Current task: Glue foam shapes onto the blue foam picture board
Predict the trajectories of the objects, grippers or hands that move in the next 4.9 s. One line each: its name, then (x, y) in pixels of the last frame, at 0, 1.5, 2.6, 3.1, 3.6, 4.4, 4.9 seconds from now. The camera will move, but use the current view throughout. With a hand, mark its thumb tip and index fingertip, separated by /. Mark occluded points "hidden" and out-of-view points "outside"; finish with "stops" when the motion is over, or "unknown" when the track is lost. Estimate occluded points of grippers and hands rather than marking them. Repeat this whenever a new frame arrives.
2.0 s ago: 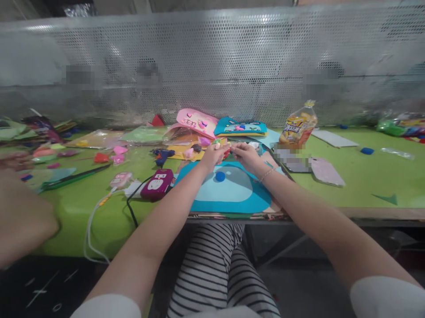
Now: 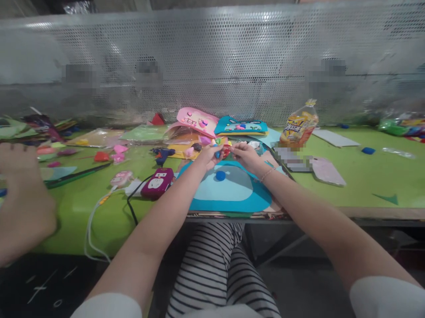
left hand: (225, 147)/(222, 146) (224, 144)/(221, 145) (220, 143)/(219, 145) (218, 137)/(216, 145) (220, 139)/(211, 149) (218, 139)/(217, 143) (215, 138)/(219, 140)

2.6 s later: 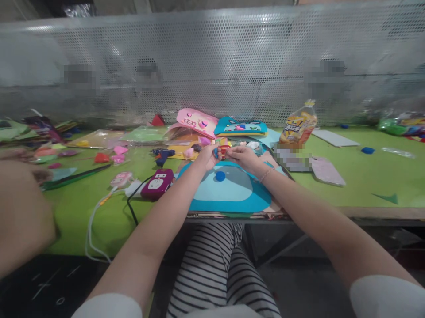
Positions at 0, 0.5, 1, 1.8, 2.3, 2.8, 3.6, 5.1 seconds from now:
left hand: (219, 143)/(219, 146) (217, 137)/(215, 146) (219, 140)/(211, 150) (217, 140)/(216, 144) (215, 139)/(218, 141) (221, 142)/(221, 143) (214, 141)/(211, 144) (211, 141)/(207, 146)
right hand: (227, 153)/(228, 153) (228, 153)/(229, 154) (228, 153)/(229, 154) (227, 153)/(227, 152) (227, 155)/(228, 153) (227, 154)/(227, 153) (228, 147)/(237, 159) (250, 134)/(250, 142)

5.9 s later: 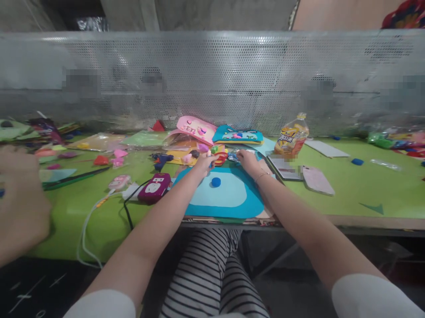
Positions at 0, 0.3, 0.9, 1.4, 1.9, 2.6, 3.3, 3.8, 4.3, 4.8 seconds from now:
small light-blue foam piece: (211, 164) (211, 164) (211, 156) stops
small clear bag of blue pieces: (233, 156) (232, 157) (231, 157) (226, 158) (223, 160) (219, 164) stops
right hand: (239, 157)/(236, 157) (237, 159)/(234, 154) (234, 156)/(236, 160) (223, 161)/(227, 163) (222, 160)/(227, 164) (224, 163)/(219, 163) (223, 162)/(222, 162) (219, 166)/(217, 170) (221, 165)/(224, 165) (225, 164)/(219, 165)

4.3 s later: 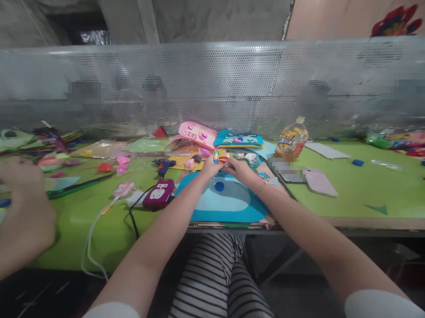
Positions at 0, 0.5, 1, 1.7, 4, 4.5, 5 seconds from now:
left hand: (223, 167)/(218, 163) (224, 165)/(218, 162) (225, 164)/(219, 160) (227, 165)/(221, 162) (216, 153)/(216, 157) (217, 155)/(216, 157) (217, 157)/(214, 157)
right hand: (224, 169)/(227, 169) (228, 168)/(222, 170) (229, 168)/(223, 167) (229, 167)/(228, 159) (235, 171)/(225, 172) (233, 172)/(224, 169) (234, 172)/(227, 168)

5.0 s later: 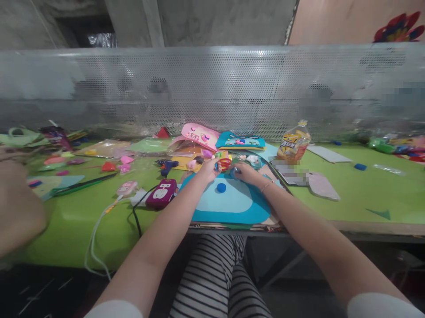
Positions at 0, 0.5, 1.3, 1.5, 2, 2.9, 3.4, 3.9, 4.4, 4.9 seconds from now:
small light-blue foam piece: (216, 166) (217, 167) (219, 167) (219, 168) (216, 165) (215, 165) (212, 162) (210, 160) (207, 157) (211, 158)
small clear bag of black pieces: (199, 160) (199, 160) (199, 160) (199, 160) (199, 160) (199, 160) (205, 153) (211, 147) (231, 158) (229, 161)
left hand: (220, 158)/(217, 159) (219, 158)/(219, 158) (223, 158)/(223, 161) (224, 160)/(223, 161) (220, 152)/(221, 161) (216, 149)/(217, 160) unknown
right hand: (236, 173)/(229, 170) (240, 167)/(233, 159) (241, 171)/(239, 164) (242, 171)/(240, 162) (243, 167)/(242, 162) (229, 165)/(225, 161) unknown

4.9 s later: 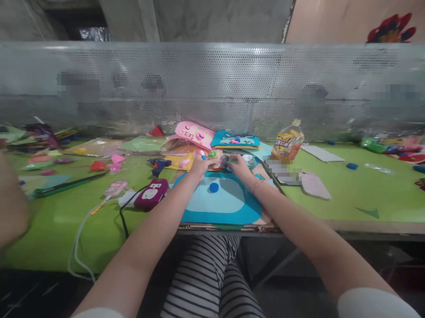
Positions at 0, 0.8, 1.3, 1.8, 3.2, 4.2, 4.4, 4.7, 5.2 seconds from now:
left hand: (221, 160)/(207, 158) (222, 163)/(215, 162) (221, 164)/(212, 162) (222, 163)/(210, 162) (214, 158)/(206, 159) stops

